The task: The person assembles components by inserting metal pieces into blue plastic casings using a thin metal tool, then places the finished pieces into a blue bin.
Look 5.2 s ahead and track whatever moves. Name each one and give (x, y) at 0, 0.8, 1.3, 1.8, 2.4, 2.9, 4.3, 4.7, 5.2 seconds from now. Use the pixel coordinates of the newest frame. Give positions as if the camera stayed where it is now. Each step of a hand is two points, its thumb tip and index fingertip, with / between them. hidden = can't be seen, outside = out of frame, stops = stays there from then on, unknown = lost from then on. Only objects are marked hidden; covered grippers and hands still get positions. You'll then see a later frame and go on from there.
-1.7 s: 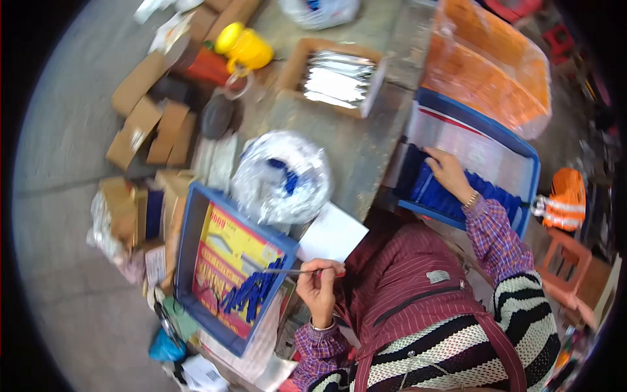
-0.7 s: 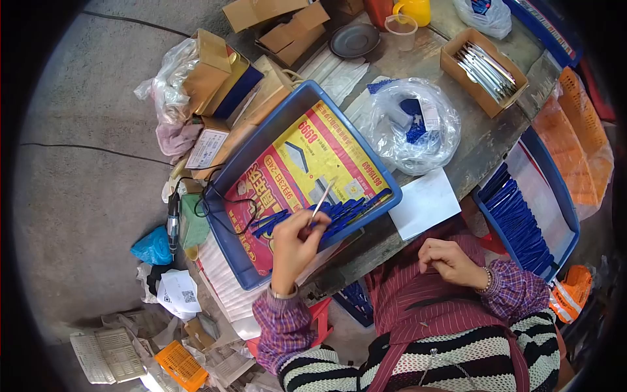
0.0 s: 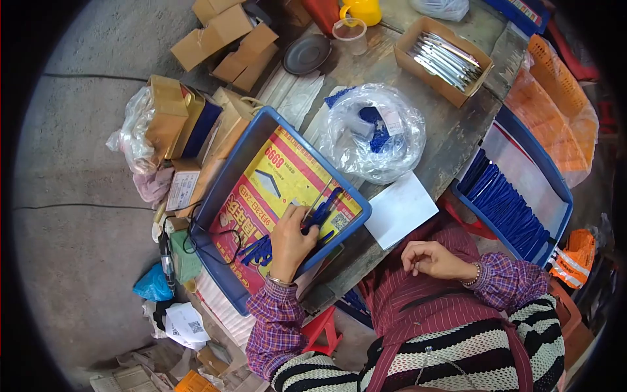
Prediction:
thin metal tool with red handle: (312, 205) (278, 204) (363, 221) (411, 219) (416, 202) (385, 115) (394, 120) (390, 118) (386, 121)
blue plastic casing: (321, 210) (288, 195) (397, 237) (420, 237) (434, 233) (428, 245) stops
left hand: (315, 227)/(310, 212) (295, 217)/(291, 212) (395, 237)/(391, 228) (430, 243)/(430, 233) (432, 225)/(437, 209) (380, 137)/(375, 125) (386, 134)/(384, 132) (384, 130)/(384, 127) (376, 132)/(379, 128)
right hand: (420, 267)/(408, 270) (428, 265)/(416, 261) (425, 260)/(416, 259) (420, 253)/(405, 251) (437, 247)/(422, 252) (436, 256)/(423, 259) (430, 257)/(418, 260) (431, 258)/(419, 261) (434, 259)/(423, 263)

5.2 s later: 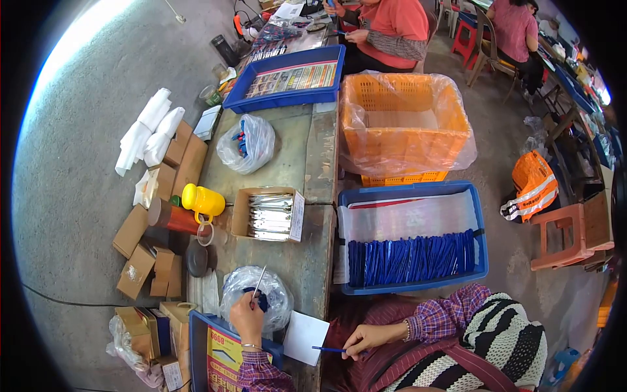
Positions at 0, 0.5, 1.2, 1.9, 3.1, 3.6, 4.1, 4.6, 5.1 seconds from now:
thin metal tool with red handle: (257, 288) (246, 296) (280, 344) (291, 344) (284, 351) (289, 345) (299, 334) stops
blue plastic casing: (336, 351) (341, 351) (340, 341) (337, 339) (335, 337) (326, 341) (317, 342) stops
left hand: (254, 300)/(255, 296) (252, 301)/(251, 299) (305, 349)/(303, 342) (307, 348)/(305, 343) (308, 351)/(304, 346) (312, 346)/(309, 343) (295, 337)/(300, 342) (300, 341)/(298, 345) (298, 328)/(296, 327)
right hand: (347, 354)/(344, 359) (350, 354)/(344, 359) (345, 344)/(342, 350) (346, 343)/(338, 343) (335, 339)/(331, 345) (329, 346)/(326, 346) (323, 347)/(330, 352) stops

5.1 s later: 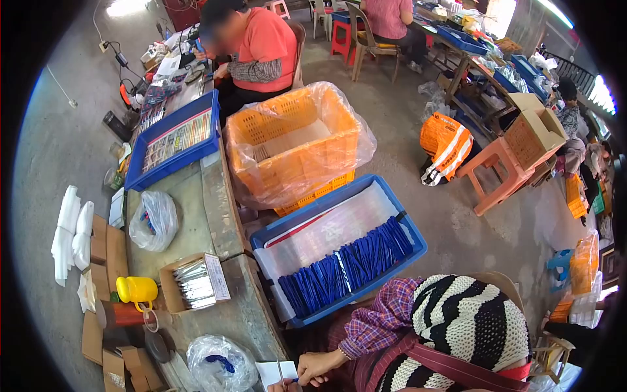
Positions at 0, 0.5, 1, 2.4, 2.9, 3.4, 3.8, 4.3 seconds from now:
thin metal tool with red handle: (281, 377) (279, 380) (283, 379) hidden outside outside outside outside
blue plastic casing: (296, 380) (296, 380) (297, 379) (294, 379) (298, 378) (343, 247) hidden hidden
left hand: (278, 373)/(276, 373) (288, 385)/(285, 384) (288, 384)/(285, 383) outside outside outside outside outside
right hand: (302, 384)/(310, 386) (300, 382)/(309, 384) (301, 381)/(308, 385) (301, 383)/(310, 385) (299, 380)/(307, 383) (340, 256)/(341, 258) (318, 284)/(319, 286) (308, 308)/(305, 309)

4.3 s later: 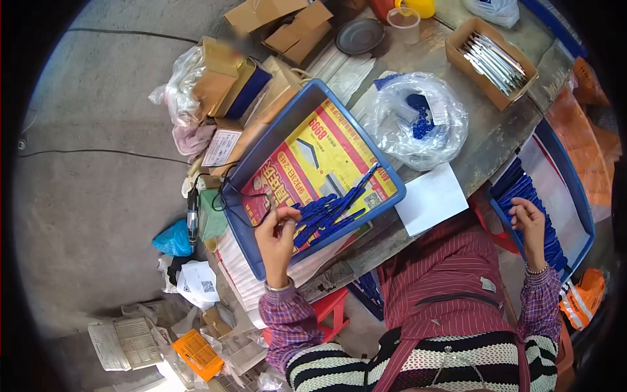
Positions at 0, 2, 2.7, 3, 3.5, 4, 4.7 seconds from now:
thin metal tool with red handle: (273, 209) (447, 221) (443, 129) (442, 124) (435, 108) (421, 99) (426, 144)
left hand: (296, 224)/(301, 216) (432, 244)/(430, 239) (431, 140)/(434, 133) (424, 134)/(429, 124) (427, 126)/(427, 123) (424, 119)/(427, 115) (439, 166)/(444, 151)
right hand: (518, 207)/(512, 202) (470, 256)/(465, 244) (482, 244)/(473, 245) (484, 240)/(474, 243) (480, 244)/(469, 245) (474, 250)/(463, 250) (473, 247)/(462, 248)

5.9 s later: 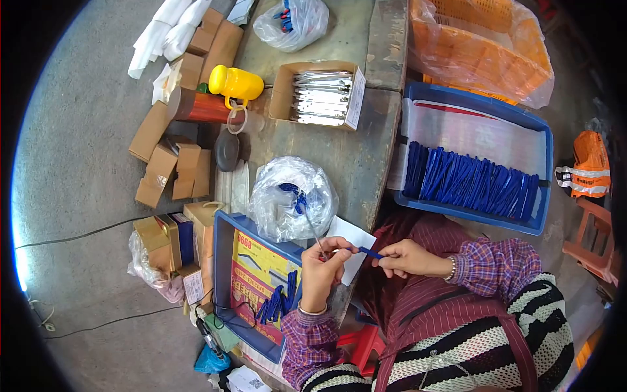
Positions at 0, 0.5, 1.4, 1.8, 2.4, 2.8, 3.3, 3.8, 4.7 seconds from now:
thin metal tool with red handle: (318, 241) (350, 245) (365, 253) (362, 252) (324, 257) (353, 250) (366, 250) (371, 255) (369, 255)
blue plastic casing: (376, 256) (366, 258) (366, 259) (366, 258) (362, 257) stops
left hand: (346, 251)/(345, 245) (351, 256)/(352, 250) (349, 257)/(352, 255) (355, 258)/(354, 254) (349, 264)/(346, 257) (353, 261)/(353, 254) stops
right hand: (381, 263)/(375, 267) (369, 265)/(366, 271) stops

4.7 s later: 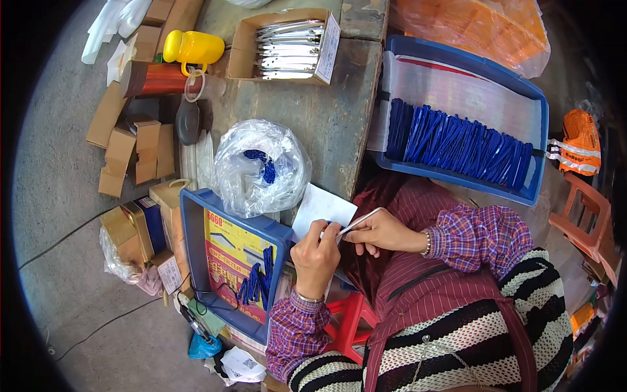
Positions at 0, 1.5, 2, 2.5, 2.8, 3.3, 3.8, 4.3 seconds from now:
thin metal tool with red handle: (351, 226) hidden hidden hidden (342, 223) (329, 219) (342, 225) (346, 226)

